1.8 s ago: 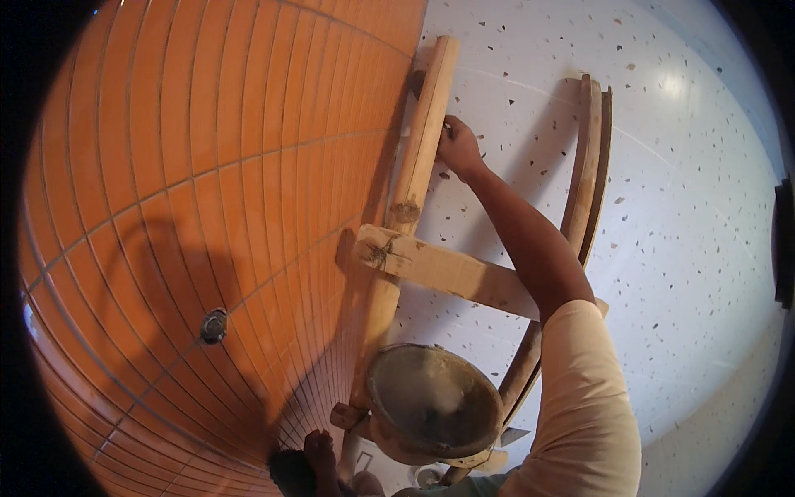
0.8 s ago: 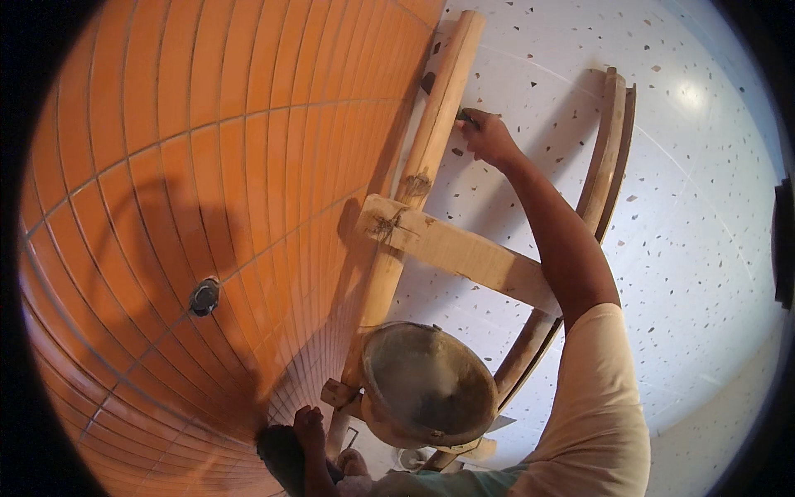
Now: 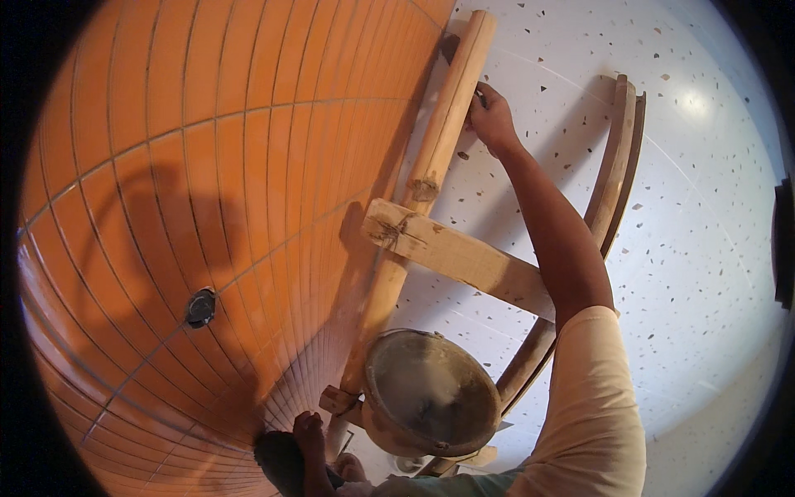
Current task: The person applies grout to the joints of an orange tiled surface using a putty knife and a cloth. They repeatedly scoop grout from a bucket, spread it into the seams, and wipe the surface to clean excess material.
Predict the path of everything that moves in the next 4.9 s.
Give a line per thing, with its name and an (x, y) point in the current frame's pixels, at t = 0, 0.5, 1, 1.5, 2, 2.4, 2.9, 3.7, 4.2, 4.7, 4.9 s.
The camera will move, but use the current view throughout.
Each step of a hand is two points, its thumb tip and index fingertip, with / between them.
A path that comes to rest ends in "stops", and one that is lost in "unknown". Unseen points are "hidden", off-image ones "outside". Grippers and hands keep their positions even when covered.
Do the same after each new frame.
green-handled putty knife: (470, 80) (465, 88) (460, 89) (463, 94) (454, 164) (464, 161) (680, 297) (457, 289) (398, 241) (390, 238) (384, 228)
left hand: (317, 418)/(311, 413) (318, 418)/(312, 414) (315, 420)/(309, 415) (317, 418)/(310, 416) (321, 417)/(314, 414) (321, 415)/(316, 413) (303, 408)/(297, 397) (420, 193)/(413, 195) (425, 203)/(415, 204) (433, 208)/(420, 210) (435, 205)/(424, 206)
right hand: (466, 96)/(465, 88) (474, 108)/(475, 97) (459, 103)/(459, 95) (463, 107)/(464, 96) (462, 176)/(462, 175) (476, 170)/(481, 168) (678, 334)/(671, 312) (489, 339)/(481, 329) (402, 265)/(405, 244) (392, 262)/(397, 237) (388, 256)/(393, 233)

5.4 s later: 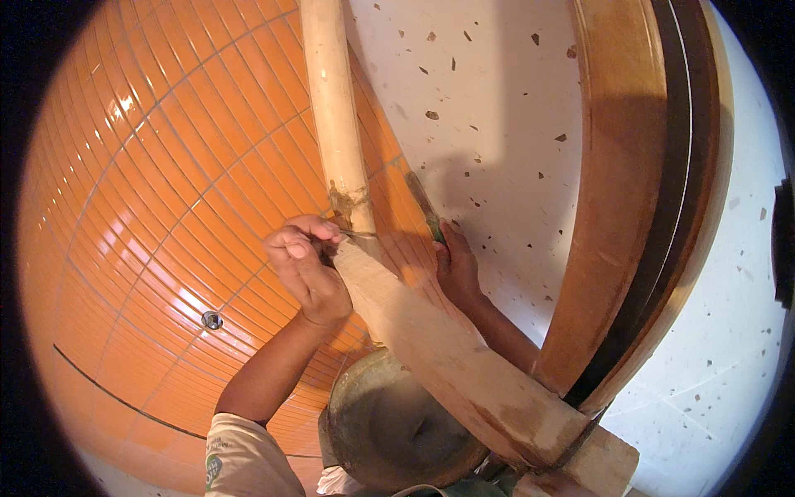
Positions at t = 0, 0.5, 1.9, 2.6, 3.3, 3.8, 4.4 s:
green-handled putty knife: (430, 214) (423, 205) (427, 219) (421, 182) (425, 193) (442, 235) (432, 211)
right hand: (440, 245)/(442, 223) (435, 235)/(436, 212) (442, 230)/(434, 224) (430, 216)/(437, 185) (442, 225)/(442, 198) (462, 261)/(457, 236) (448, 245)/(442, 219)

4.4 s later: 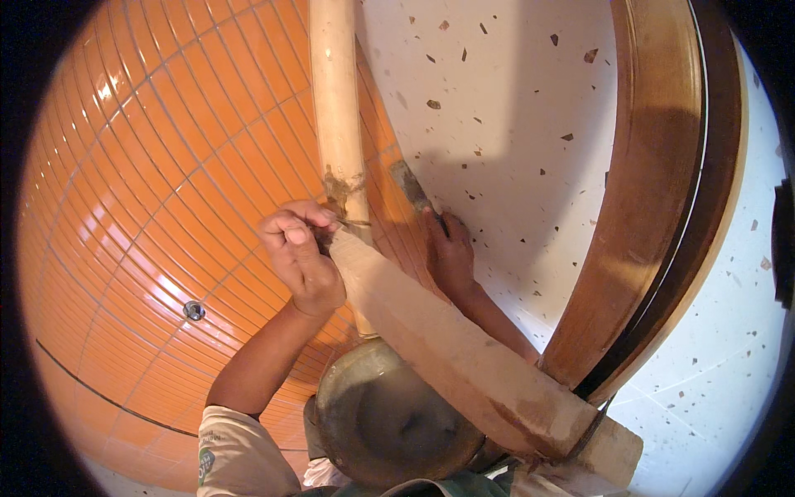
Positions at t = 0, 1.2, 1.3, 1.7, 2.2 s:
green-handled putty knife: (420, 203) (407, 194) (406, 195) (426, 234) (409, 190)
right hand: (435, 237)/(430, 211) (420, 231)/(420, 199) (420, 231)/(417, 200) (442, 255)/(436, 234) (424, 226)/(424, 201)

